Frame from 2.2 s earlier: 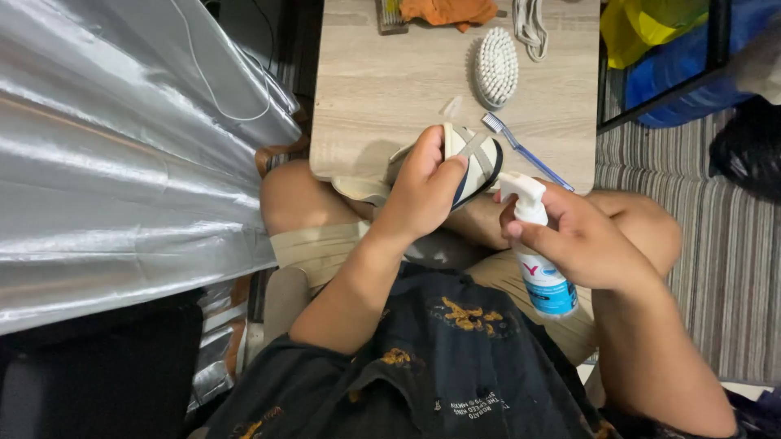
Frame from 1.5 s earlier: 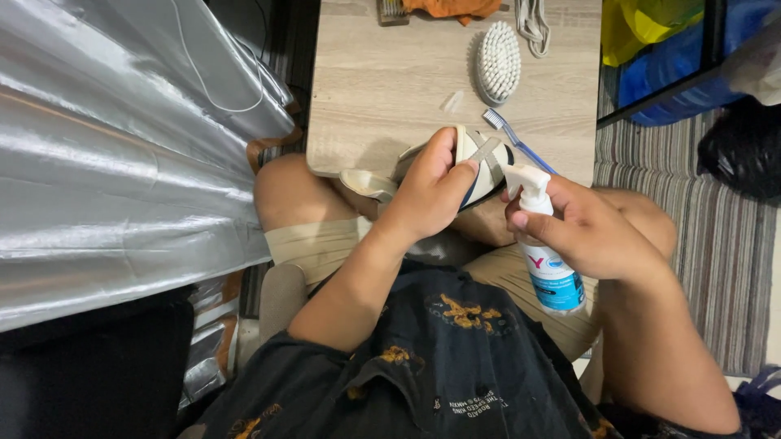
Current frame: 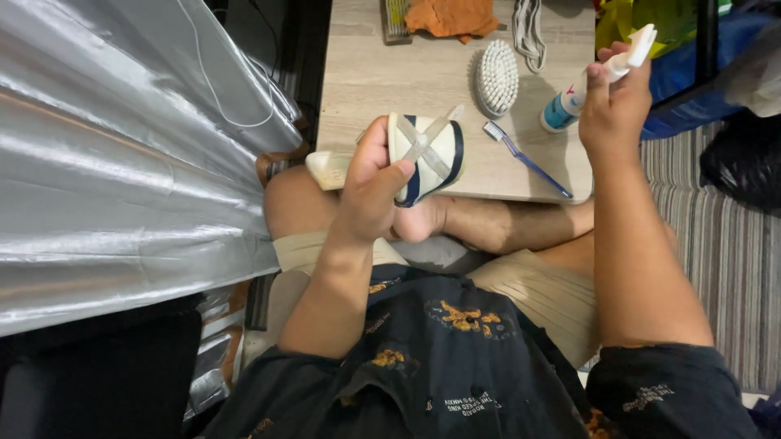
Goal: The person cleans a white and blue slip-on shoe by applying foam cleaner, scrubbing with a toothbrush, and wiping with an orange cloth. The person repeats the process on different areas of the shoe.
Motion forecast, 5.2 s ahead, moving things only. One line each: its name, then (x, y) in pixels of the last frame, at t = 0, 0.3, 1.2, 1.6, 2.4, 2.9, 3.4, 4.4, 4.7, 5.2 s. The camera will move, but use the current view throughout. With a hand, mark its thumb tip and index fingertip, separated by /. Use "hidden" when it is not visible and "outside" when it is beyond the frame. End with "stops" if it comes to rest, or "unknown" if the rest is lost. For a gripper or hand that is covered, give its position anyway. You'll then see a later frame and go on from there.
white and blue slip-on shoe: (417, 161) (415, 153) (424, 178) (428, 181) (433, 188) stops
blue toothbrush: (527, 160) (527, 160) (469, 149) (472, 176) (470, 172) (475, 187) (483, 192) (463, 166) (468, 180) (483, 181)
left hand: (411, 158)/(420, 129) (405, 152)/(415, 126) (417, 142)/(424, 134) (416, 141)/(422, 135) (424, 154)/(430, 145) (422, 154)/(426, 150) (421, 155)/(427, 152) (424, 156)/(428, 154) stops
right hand: (594, 63)/(615, 48) (589, 73)/(620, 54) (488, 175)/(476, 153) (489, 205)/(477, 188) (490, 200)/(476, 182) (495, 216)/(480, 199) (502, 220)/(486, 203) (486, 196)/(471, 179) (487, 214)/(476, 190) (502, 207)/(488, 193)

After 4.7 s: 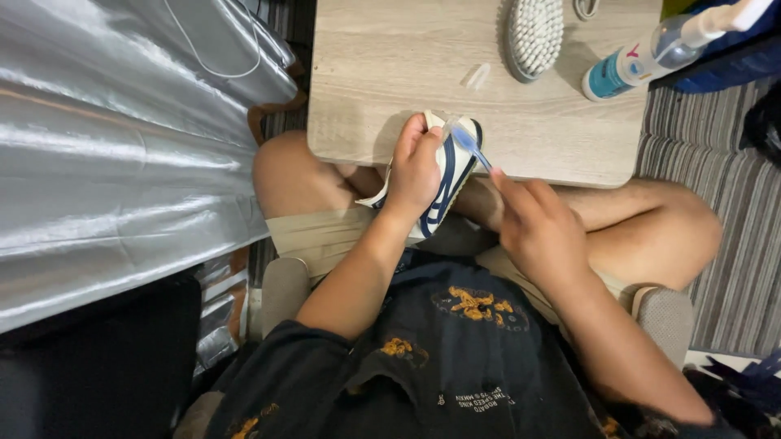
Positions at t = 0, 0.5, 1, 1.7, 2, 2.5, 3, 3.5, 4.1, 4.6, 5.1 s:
blue toothbrush: (489, 167) (509, 170) (504, 151) (512, 161) (468, 132) (488, 139) (517, 158) (510, 165) (521, 165) (497, 158) (474, 144)
left hand: (438, 133)/(443, 134) (439, 133)/(446, 132) (445, 135)/(454, 131) (447, 138)/(455, 138) (450, 144)/(452, 147) stops
right hand: (507, 204)/(497, 175) (526, 197)/(511, 180) (535, 180)/(515, 153) (544, 190)/(521, 161) (493, 149)/(475, 141) (516, 167)/(496, 139) (550, 191)/(527, 157) (536, 193)/(521, 181) (548, 190)/(531, 176) (525, 200)/(506, 173) (503, 184)/(486, 158)

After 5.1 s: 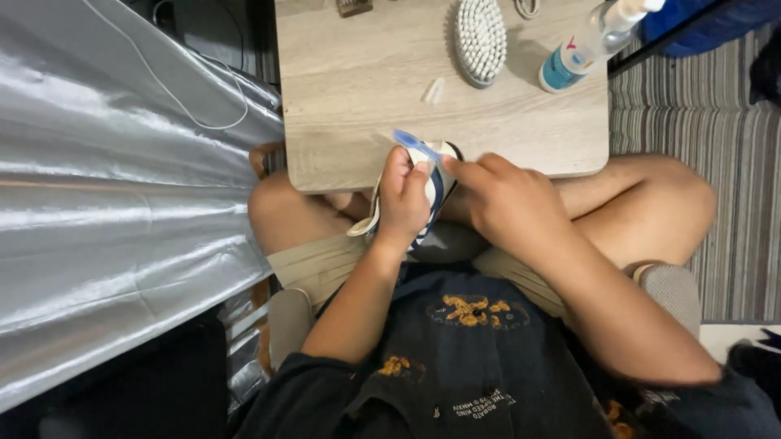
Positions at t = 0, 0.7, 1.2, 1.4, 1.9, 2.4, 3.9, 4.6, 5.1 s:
blue toothbrush: (438, 157) (462, 161) (443, 156) (480, 184) (471, 172) (451, 159) (490, 198) (485, 192) (487, 201)
right hand: (472, 190)/(452, 168) (490, 201)/(473, 173) (472, 182)/(459, 168) (499, 206)/(487, 197) (491, 195)/(478, 185) (471, 183)/(458, 171) (515, 224)/(495, 210) (506, 220)/(487, 201) (512, 222)/(496, 211)

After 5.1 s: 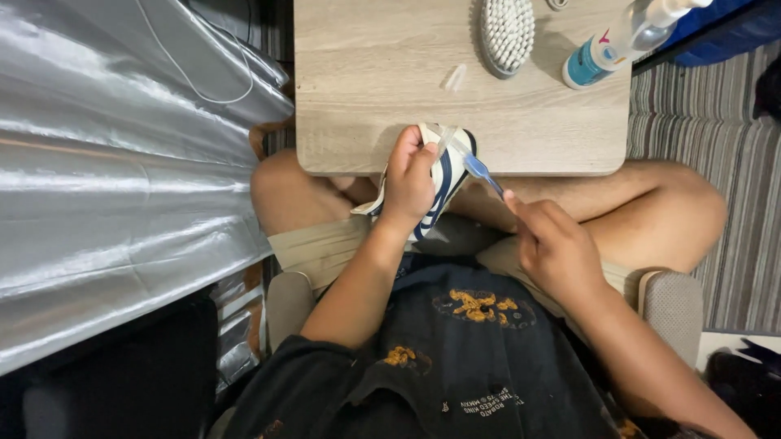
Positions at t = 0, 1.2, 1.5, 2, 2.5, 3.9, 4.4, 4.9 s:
white and blue slip-on shoe: (442, 179) (454, 172) (458, 170) stops
blue toothbrush: (500, 193) (501, 164) (488, 157) (513, 167) (509, 158) (513, 169) (494, 162) (468, 149)
left hand: (435, 143)/(438, 142) (453, 161)/(448, 162) (452, 162)/(448, 163) (455, 164)/(448, 159) (455, 161)/(450, 163) (459, 164)/(453, 166) (456, 159)/(453, 160) (454, 160)/(451, 161)
right hand: (524, 216)/(508, 203) (524, 180)/(508, 173) (508, 172)/(495, 164) (542, 185)/(521, 165) (532, 182)/(516, 171) (537, 192)/(521, 181) (517, 184)/(503, 173) (498, 173)/(479, 161)

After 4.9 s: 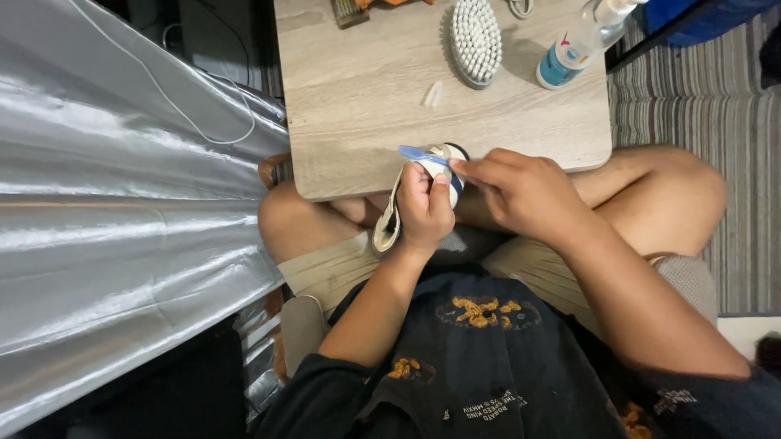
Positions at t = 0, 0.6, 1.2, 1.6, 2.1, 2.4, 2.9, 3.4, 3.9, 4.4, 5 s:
white and blue slip-on shoe: (442, 178) (442, 180) (443, 180) (442, 190) (438, 190) (438, 192) (434, 192) stops
blue toothbrush: (447, 162) (442, 159) (448, 159) (485, 173) (490, 186) (458, 164) (479, 186) (491, 195) (481, 183) (454, 159) (449, 161)
left hand: (436, 174)/(434, 175) (438, 174)/(436, 174) (437, 172)/(435, 173) (428, 170)/(427, 168) (424, 167)/(425, 168) (426, 166)/(425, 168) (417, 163)/(419, 163) stops
right hand: (479, 181)/(459, 172) (475, 175)/(454, 167) (477, 171)/(458, 167) (504, 191)/(490, 183) (507, 205)/(493, 196) (475, 181)/(463, 173) (495, 200)/(482, 191) (508, 213)/(495, 203) (500, 202)/(486, 187) (477, 180)/(461, 170) (474, 184)/(456, 170)

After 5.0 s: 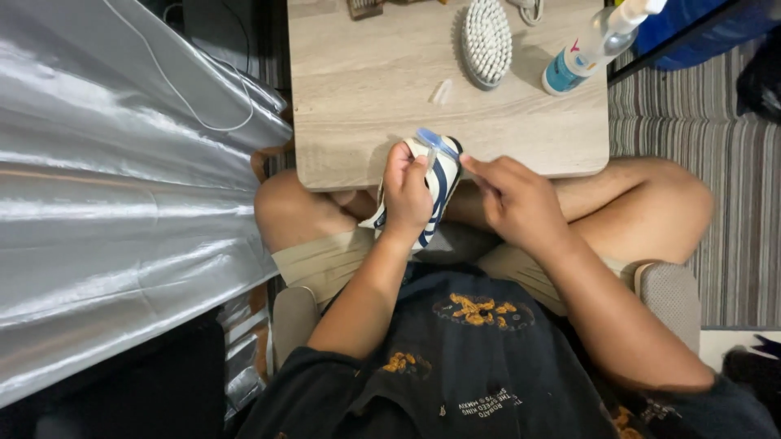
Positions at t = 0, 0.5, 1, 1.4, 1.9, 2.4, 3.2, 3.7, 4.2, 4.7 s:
white and blue slip-on shoe: (436, 188) (439, 187) (441, 183) (432, 181) (424, 199) (415, 198) (417, 196) (428, 185) (419, 202) (413, 204)
spray bottle with blue label: (592, 49) (592, 49) (592, 49) (592, 49) (592, 49) (592, 49) (588, 36) (512, 264) (613, 71) (599, 49)
blue toothbrush: (458, 156) (467, 161) (518, 179) (506, 168) (542, 140) (510, 122) (523, 120) stops
left hand: (422, 156)/(424, 156) (423, 158)/(424, 159) (427, 158)/(428, 159) (414, 163)/(419, 161) (412, 165)/(413, 160) (417, 208)/(416, 193) (419, 215)/(427, 186) (431, 191)/(439, 177) (407, 194)/(424, 178) (404, 185)/(418, 182)
right hand: (479, 181)/(463, 166) (492, 190)/(476, 178) (529, 204)/(521, 188) (519, 194)/(514, 157) (548, 163)/(549, 143) (527, 129)/(524, 117) (578, 18)/outside (488, 263)/(481, 209) (620, 35)/outside (646, 26)/outside

